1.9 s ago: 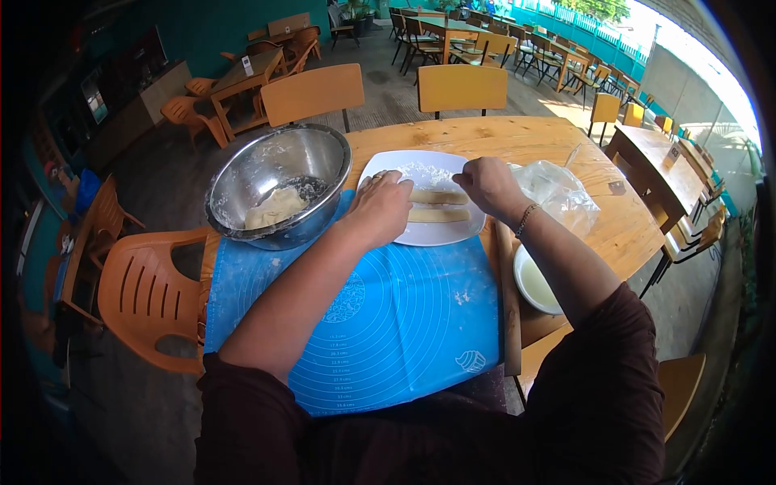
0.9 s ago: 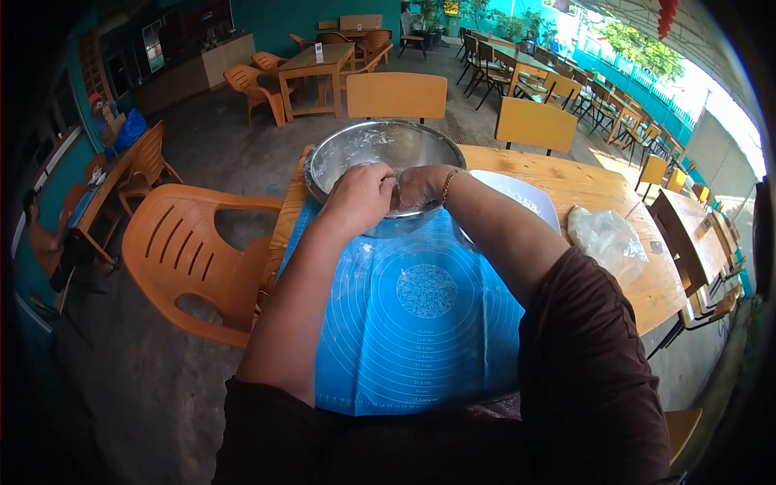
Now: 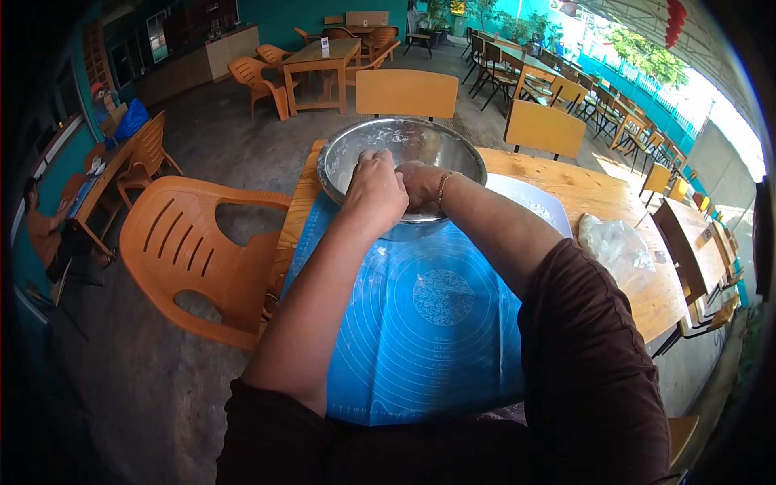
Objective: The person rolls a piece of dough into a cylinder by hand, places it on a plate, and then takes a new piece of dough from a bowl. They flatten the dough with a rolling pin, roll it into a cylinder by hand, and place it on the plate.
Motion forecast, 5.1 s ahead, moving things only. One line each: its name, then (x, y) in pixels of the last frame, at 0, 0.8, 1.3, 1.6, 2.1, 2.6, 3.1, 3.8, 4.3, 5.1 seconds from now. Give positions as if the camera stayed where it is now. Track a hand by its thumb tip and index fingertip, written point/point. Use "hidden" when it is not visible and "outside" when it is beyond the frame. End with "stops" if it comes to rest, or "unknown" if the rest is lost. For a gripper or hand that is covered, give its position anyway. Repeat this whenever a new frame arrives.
piece of dough: hidden hidden (430, 207) (436, 196) (445, 196) (455, 192) (559, 148) (490, 273) (480, 321) (485, 351)
left hand: (397, 173)/(384, 155) (412, 209)/(398, 153) (418, 224)/(418, 191) (412, 209)/(409, 199) (414, 203)/(411, 198) (427, 197)/(412, 195) (413, 193)/(404, 190) (488, 225)/(532, 258) (460, 272)/(499, 264) (477, 310)/(506, 294)
right hand: (394, 203)/(397, 198) (415, 210)/(415, 204) (426, 203)/(420, 199) (436, 196)/(434, 190) (418, 155)/(422, 173) (438, 193)/(451, 200) (527, 101)/(544, 149) (500, 298)/(504, 270) (503, 293)/(498, 236) (487, 324)/(510, 264)

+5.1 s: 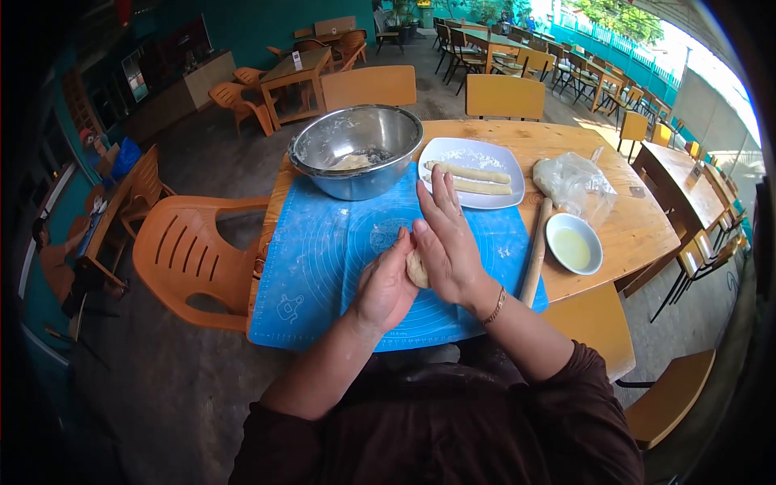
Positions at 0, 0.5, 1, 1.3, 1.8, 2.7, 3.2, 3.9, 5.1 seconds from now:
piece of dough: (418, 268) (413, 275) (407, 283) (404, 287) (401, 288) (397, 291) (384, 246) hidden (409, 252)
left hand: (400, 229)/(436, 220) (398, 231)/(444, 232) (347, 254)/(368, 214) (388, 248)/(425, 234) (353, 236)/(408, 236) (347, 240)/(378, 226) (347, 227)/(389, 214) (367, 238)/(395, 211) (364, 227)/(418, 227)
right hand: (409, 239)/(418, 186) (384, 234)/(387, 203) (368, 274)/(371, 230) (387, 245)/(388, 205) (386, 286)/(379, 256) (376, 287)/(378, 260) (396, 237)/(391, 229) (399, 231)/(398, 245) (420, 209)/(392, 207)

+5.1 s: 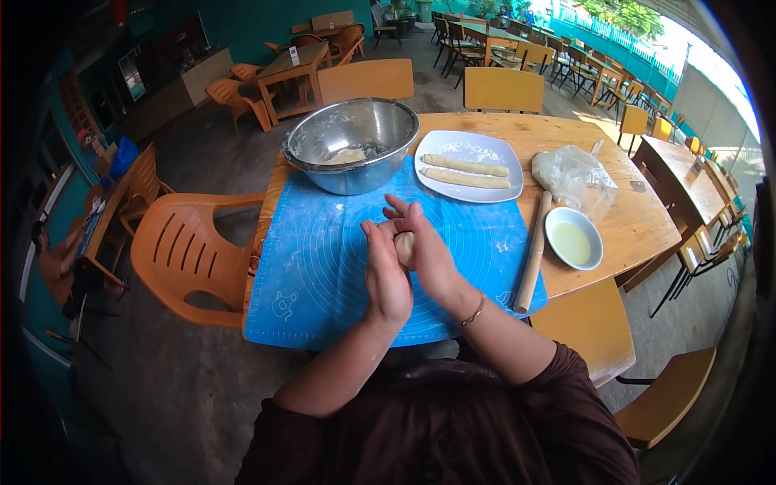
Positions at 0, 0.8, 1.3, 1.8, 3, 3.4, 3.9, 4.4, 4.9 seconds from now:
piece of dough: (404, 247) (391, 274) (395, 294) (397, 288) (411, 290) (403, 288) (396, 268) (408, 258) (406, 260)
wooden rolling pin: (533, 252) (533, 252) (533, 252) (533, 252) (533, 252) (533, 252) (532, 252) (536, 254) (469, 213)
left hand: (357, 222)/(413, 222) (378, 225)/(416, 252) (397, 248)/(417, 274) (436, 284)/(432, 264) (441, 309)/(436, 297) (437, 301)/(431, 297) (414, 251)/(389, 247) (416, 240)/(395, 237) (414, 267)/(398, 241)
right hand: (415, 204)/(386, 201) (453, 224)/(422, 200) (417, 277)/(390, 248) (444, 276)/(412, 231) (445, 248)/(441, 199) (406, 301)/(394, 266) (517, 255)/(539, 232) (533, 258)/(541, 240) (504, 263)/(503, 244)

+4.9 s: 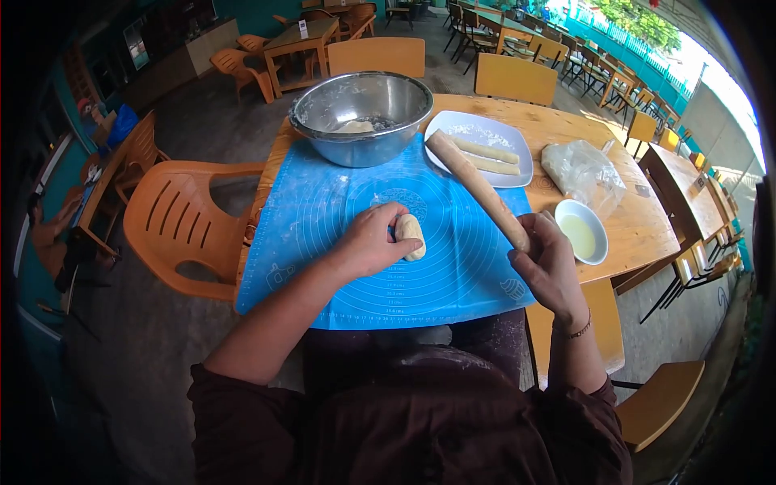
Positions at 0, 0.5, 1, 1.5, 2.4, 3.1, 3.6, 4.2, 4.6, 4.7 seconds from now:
wooden rolling pin: (483, 194) (404, 224) (418, 232) (411, 227) (412, 249) (415, 265) (412, 272) (408, 251) (409, 243) (410, 242)
left hand: (420, 246)/(403, 218) (368, 176)/(360, 158) (379, 207)/(359, 176) (370, 204)/(350, 170) (370, 241)/(351, 201) (374, 279)/(355, 227) (378, 295)/(353, 240) (378, 233)/(346, 204) (368, 216)/(342, 194) (365, 217)/(341, 195)
right hand: (513, 249)/(514, 230) (442, 239)/(440, 217) (434, 208)/(446, 195) (422, 207)/(441, 201) (416, 243)/(444, 198) (423, 286)/(446, 227) (429, 299)/(444, 242) (421, 241)/(434, 206) (416, 225)/(427, 203) (416, 223)/(427, 204)

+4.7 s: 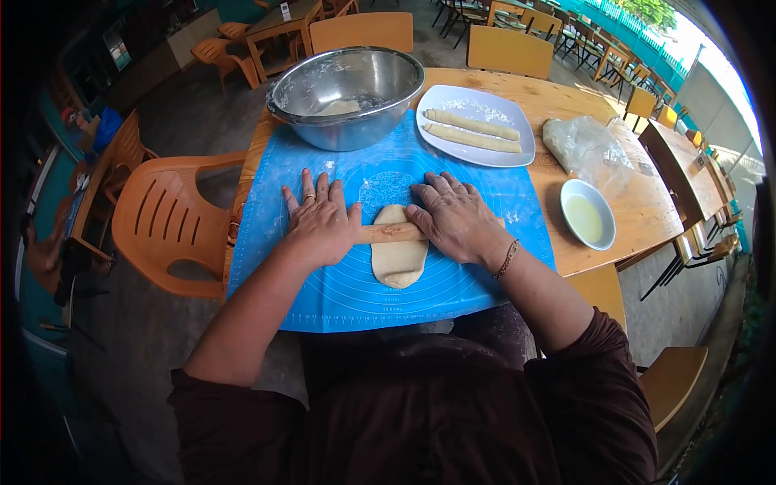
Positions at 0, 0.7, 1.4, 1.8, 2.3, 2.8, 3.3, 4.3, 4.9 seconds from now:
piece of dough: (399, 247) (399, 247) (399, 247) (399, 247) (399, 247) (399, 247) (399, 247) (399, 246) (426, 256)
wooden rolling pin: (405, 232) (402, 215) (399, 200) (397, 198) (399, 216) (404, 246) (409, 279) (423, 277) (538, 190)
left hand: (354, 204)/(328, 182) (338, 188)/(326, 172) (336, 163)/(330, 166) (336, 156)/(330, 162) (360, 188)/(335, 170) (367, 245)/(336, 208) (362, 313)/(341, 259) (398, 206)/(395, 187) (445, 245)/(428, 234)
right hand: (410, 210)/(422, 187) (416, 183)/(421, 184) (417, 162)/(418, 169) (418, 158)/(418, 164) (412, 181)/(429, 179) (424, 261)/(450, 208) (459, 312)/(455, 270) (487, 284)/(481, 267) (566, 259)/(581, 238)

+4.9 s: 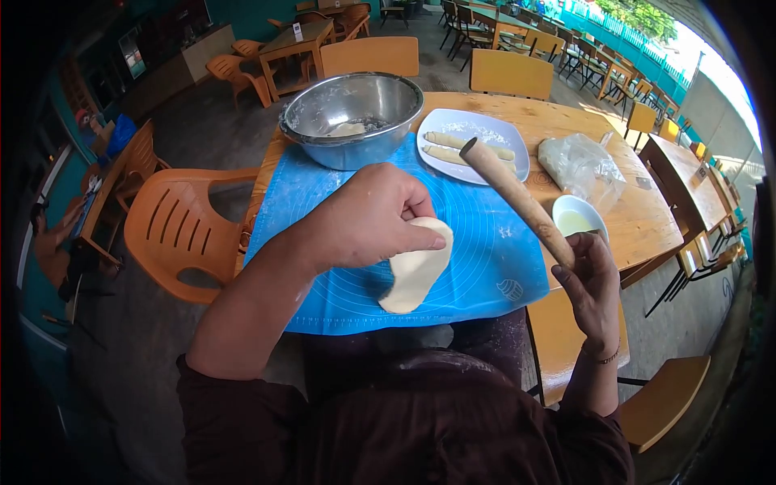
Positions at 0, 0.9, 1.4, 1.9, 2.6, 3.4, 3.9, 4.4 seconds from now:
piece of dough: (417, 264) (414, 247) stops
wooden rolling pin: (525, 205) (414, 228) (425, 236) (425, 251) (424, 259) (426, 269) (425, 270) (403, 230)
left hand: (433, 253)/(419, 244) (377, 196)/(375, 176) (390, 223)/(368, 194) (402, 265)/(369, 215) (402, 273)/(367, 227) (396, 292)/(370, 242) (355, 286)/(374, 263) (364, 241)/(364, 224)
right hand: (553, 269)/(567, 248) (466, 227)/(458, 211) (469, 207)/(476, 211) (478, 235)/(488, 212) (466, 243)/(494, 209) (473, 261)/(494, 220) (500, 265)/(493, 244) (446, 220)/(443, 203)

